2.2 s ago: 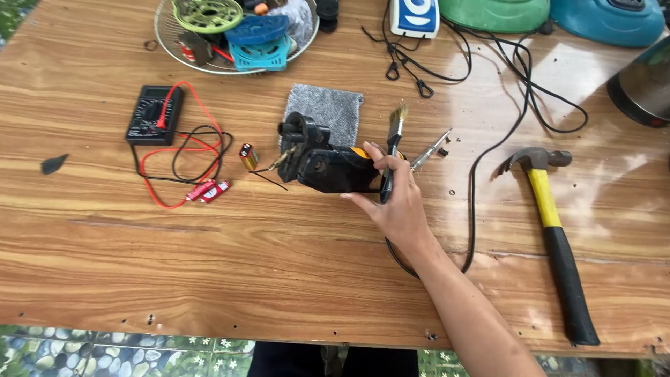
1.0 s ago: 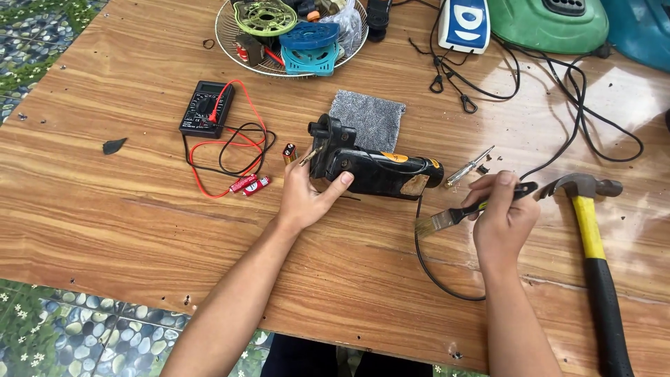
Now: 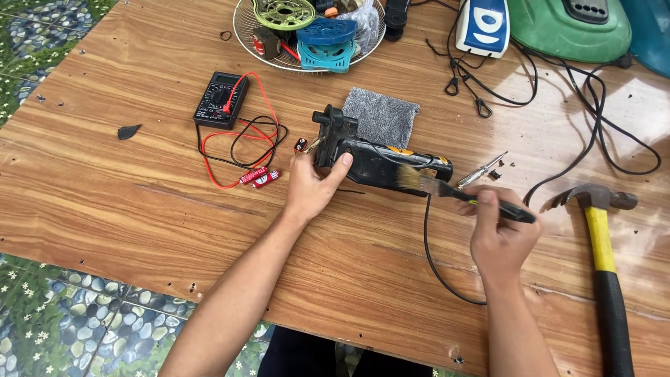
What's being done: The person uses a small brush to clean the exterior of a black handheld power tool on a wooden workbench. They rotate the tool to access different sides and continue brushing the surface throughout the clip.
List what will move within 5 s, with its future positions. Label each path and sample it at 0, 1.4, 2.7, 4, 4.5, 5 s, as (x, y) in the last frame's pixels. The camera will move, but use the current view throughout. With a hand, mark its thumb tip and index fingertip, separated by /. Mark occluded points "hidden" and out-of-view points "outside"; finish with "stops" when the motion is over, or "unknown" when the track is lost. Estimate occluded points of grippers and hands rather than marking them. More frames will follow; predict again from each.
black power tool with orange stickers: (381, 163) (378, 158) (372, 155) (371, 152) (389, 153) (391, 156)
small black-handled paintbrush: (466, 197) (518, 178) (410, 204) (503, 179) (487, 173) (429, 190)
left hand: (348, 154)/(335, 169) (341, 149)/(338, 153) (347, 144)/(336, 160) (341, 148)/(335, 152) (364, 174)/(353, 147) (369, 178)/(352, 158)
right hand: (498, 189)/(479, 194) (543, 176)/(521, 184) (412, 215)/(411, 211) (524, 172)/(506, 178) (501, 184)/(487, 179) (440, 198)/(436, 188)

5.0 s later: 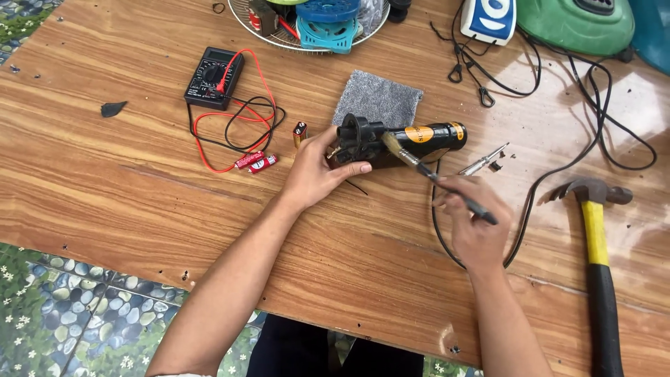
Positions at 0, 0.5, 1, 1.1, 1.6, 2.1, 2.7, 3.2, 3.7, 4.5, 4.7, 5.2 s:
small black-handled paintbrush: (438, 179) (452, 172) (486, 169) (485, 161) (469, 158) (471, 148) (482, 151) (494, 155) (517, 159) (481, 158) (504, 158) (475, 169)
right hand: (450, 188)/(444, 177) (481, 171)/(464, 168) (508, 166)/(486, 166) (494, 169)/(476, 168) (468, 178)/(462, 163) (474, 181)/(471, 152) (499, 185)/(490, 154) (507, 195)/(497, 162) (534, 189)/(516, 158) (520, 178)/(508, 168) (527, 174)/(512, 167) (524, 177)/(506, 170)

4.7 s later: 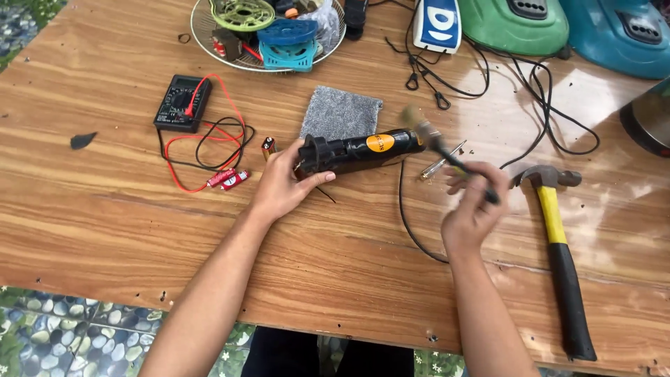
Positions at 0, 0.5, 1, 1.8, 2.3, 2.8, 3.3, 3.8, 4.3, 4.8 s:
small black-handled paintbrush: (449, 156) (426, 168) (431, 163) (448, 161) (432, 167) (423, 163) (410, 157) (434, 159) (438, 160) (417, 159)
right hand: (469, 169)/(457, 163) (467, 171)/(453, 167) (470, 169)/(455, 165) (470, 171)/(457, 168) (461, 172)/(445, 171) (455, 172)/(445, 170) (433, 171)/(428, 159) (458, 175)/(447, 164) (450, 175)/(447, 165) (438, 171)/(439, 164)

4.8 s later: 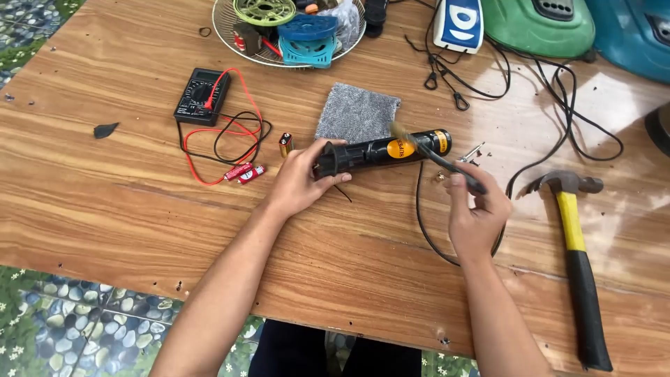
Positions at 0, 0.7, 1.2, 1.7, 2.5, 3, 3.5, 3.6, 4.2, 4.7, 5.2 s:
small black-handled paintbrush: (438, 159) (443, 161) (434, 186) (434, 192) (440, 166) (431, 165) (455, 129) (422, 154) (432, 163) (475, 123) (470, 136)
right hand: (459, 172)/(460, 165) (484, 169)/(479, 164) (472, 173)/(488, 157) (453, 187)/(467, 180) (453, 185)/(470, 182) (452, 184)/(470, 183) (453, 179)/(469, 179) (449, 177)/(461, 177) (459, 180)/(477, 179) stops

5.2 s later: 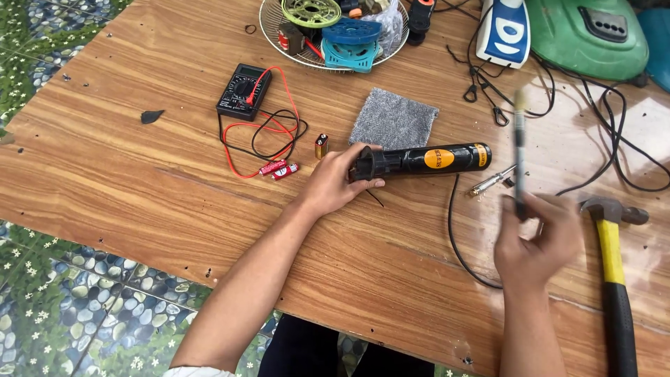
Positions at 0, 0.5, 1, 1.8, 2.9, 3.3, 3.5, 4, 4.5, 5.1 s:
small black-handled paintbrush: (519, 153) (503, 148) (527, 144) (545, 138) (477, 184) (464, 175) (543, 142) (538, 167) (512, 177) (504, 169)
right hand: (504, 195)/(522, 198) (499, 193)/(515, 192) (519, 197)/(540, 200) (517, 196)/(539, 201) (533, 198)/(551, 202) (497, 205)/(512, 203) (534, 201)/(554, 204) (545, 202)/(560, 206) (533, 197)/(545, 200) (535, 196)/(547, 197)

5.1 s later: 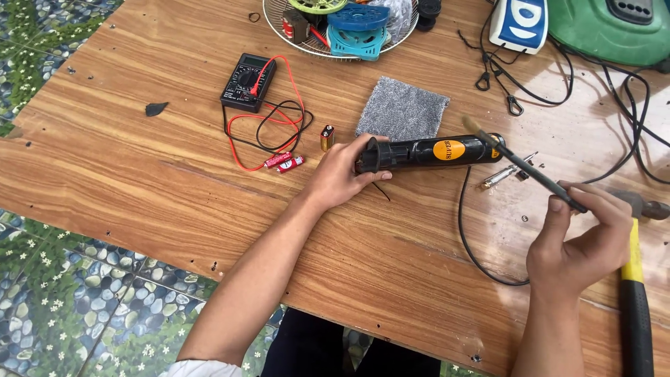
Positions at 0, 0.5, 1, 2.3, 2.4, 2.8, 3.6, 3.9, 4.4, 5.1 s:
small black-handled paintbrush: (521, 164) (500, 169) (506, 170) (532, 173) (514, 171) (492, 175) (508, 173) (535, 168) (526, 173) (497, 185)
right hand: (554, 193)/(567, 195) (540, 193)/(547, 193) (547, 195)/(556, 195) (559, 199)/(566, 197) (559, 203)/(568, 199) (512, 201)/(520, 188) (538, 203)/(540, 190) (539, 205)/(546, 194) (521, 203)/(530, 195) (511, 204)/(516, 191)

